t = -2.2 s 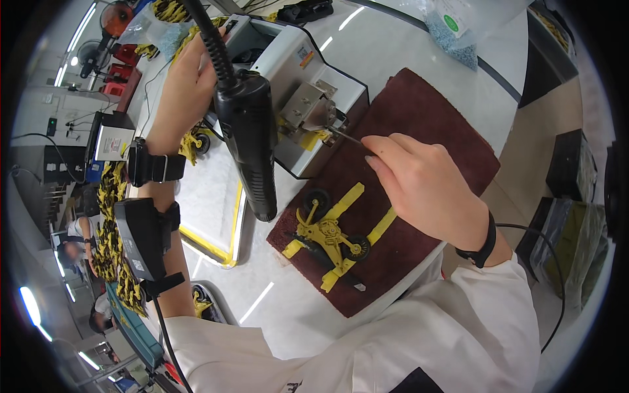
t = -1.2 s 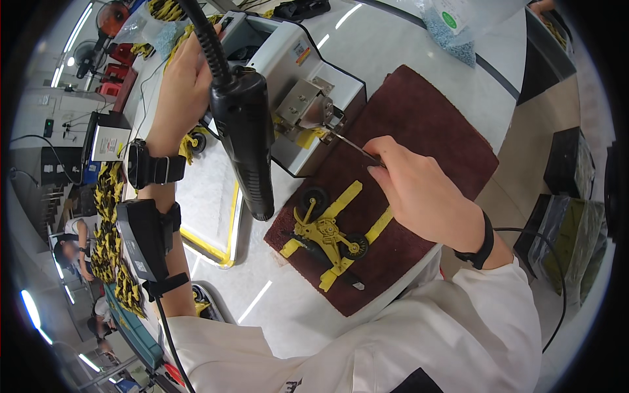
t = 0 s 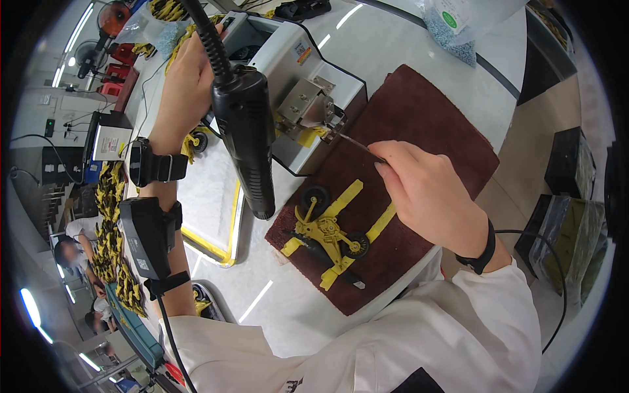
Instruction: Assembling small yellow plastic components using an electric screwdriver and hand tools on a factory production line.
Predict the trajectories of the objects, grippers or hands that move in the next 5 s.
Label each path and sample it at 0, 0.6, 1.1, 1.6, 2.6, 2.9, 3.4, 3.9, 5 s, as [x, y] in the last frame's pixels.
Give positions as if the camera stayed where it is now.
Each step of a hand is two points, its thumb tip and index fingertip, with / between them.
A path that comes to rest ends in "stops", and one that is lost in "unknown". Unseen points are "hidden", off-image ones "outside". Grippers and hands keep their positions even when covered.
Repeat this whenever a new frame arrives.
small screwdriver with blue handle: [377, 157] [373, 144] [374, 126] [380, 131] [368, 134] [367, 140] [364, 143] [365, 145] [366, 149]
left hand: [212, 56]/[219, 27] [214, 54]/[218, 31] [215, 55]/[217, 30] [215, 55]/[216, 30] [212, 52]/[211, 36] [207, 54]/[203, 35] [208, 52]/[207, 34] stops
right hand: [381, 169]/[383, 159] [384, 162]/[377, 146] [378, 138]/[369, 127] [386, 139]/[376, 131] [390, 150]/[375, 134] [393, 156]/[373, 133] [394, 159]/[373, 134] [396, 159]/[374, 136] [389, 165]/[369, 140]

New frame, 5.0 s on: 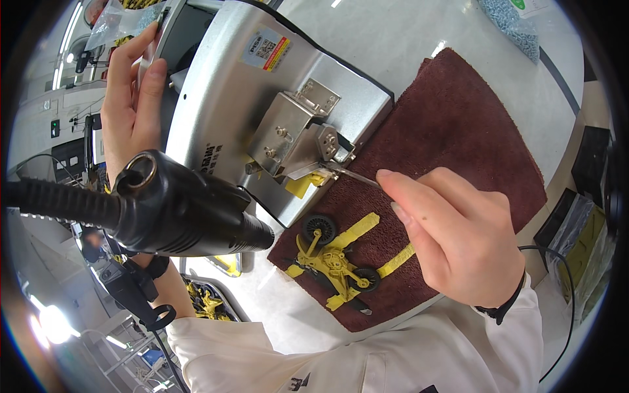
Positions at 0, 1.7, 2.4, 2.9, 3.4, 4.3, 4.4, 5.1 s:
small screwdriver with blue handle: [388, 190] [400, 204] [401, 247] [397, 302] [404, 199] [400, 194] [397, 196] [391, 204]
left hand: [160, 58]/[156, 32] [159, 55]/[157, 28] [84, 276]/[59, 237] [325, 309]/[316, 292] [139, 81]/[139, 60] [147, 58]/[152, 32] [152, 60]/[158, 31] [146, 63]/[155, 32]
right hand: [417, 212]/[394, 180] [414, 218]/[399, 195] [426, 260]/[420, 248] [439, 304]/[406, 301] [426, 211]/[409, 193] [416, 208]/[397, 188] [412, 211]/[392, 188] [409, 223]/[393, 192]

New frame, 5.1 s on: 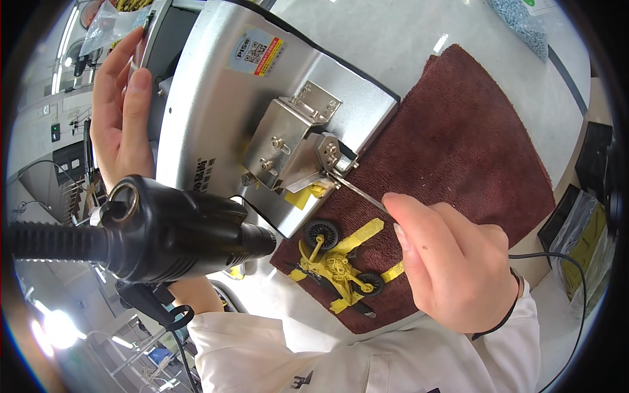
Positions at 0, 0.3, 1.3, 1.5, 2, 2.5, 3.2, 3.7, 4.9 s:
left hand: [133, 74]/[142, 40] [141, 70]/[144, 38] [153, 68]/[149, 38] [146, 69]/[144, 39] unknown
right hand: [412, 233]/[396, 202] [407, 232]/[394, 198] [406, 226]/[397, 203] [397, 231]/[392, 198] [395, 232]/[397, 210] [404, 233]/[404, 221] [402, 232]/[398, 217] [406, 235]/[403, 223] [410, 233]/[405, 225]

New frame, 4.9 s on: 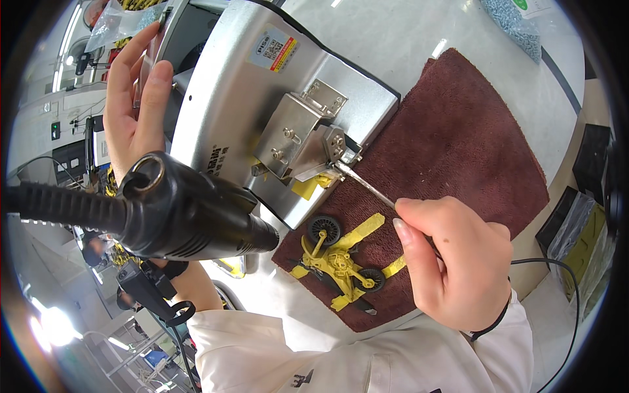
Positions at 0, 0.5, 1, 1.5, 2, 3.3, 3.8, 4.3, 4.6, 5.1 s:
small screwdriver with blue handle: [400, 211] [392, 210] [396, 205] [390, 211] [390, 205] [388, 196] [411, 197] [407, 202] [418, 197] [476, 148]
left hand: [163, 63]/[158, 35] [161, 65]/[155, 37] [160, 64]/[153, 35] [160, 65]/[153, 37] [163, 64]/[158, 34] [165, 62]/[158, 30] [176, 56]/[167, 27] [175, 57]/[165, 28] [178, 52]/[173, 22] [130, 104]/[113, 78]
right hand: [410, 225]/[405, 216] [400, 224]/[395, 212] [407, 222]/[400, 206] [403, 228]/[396, 215] [397, 223]/[395, 205] [399, 196]/[399, 194] [422, 202]/[419, 194] [418, 207]/[413, 203] [425, 202]/[419, 196] [471, 170]/[465, 150]

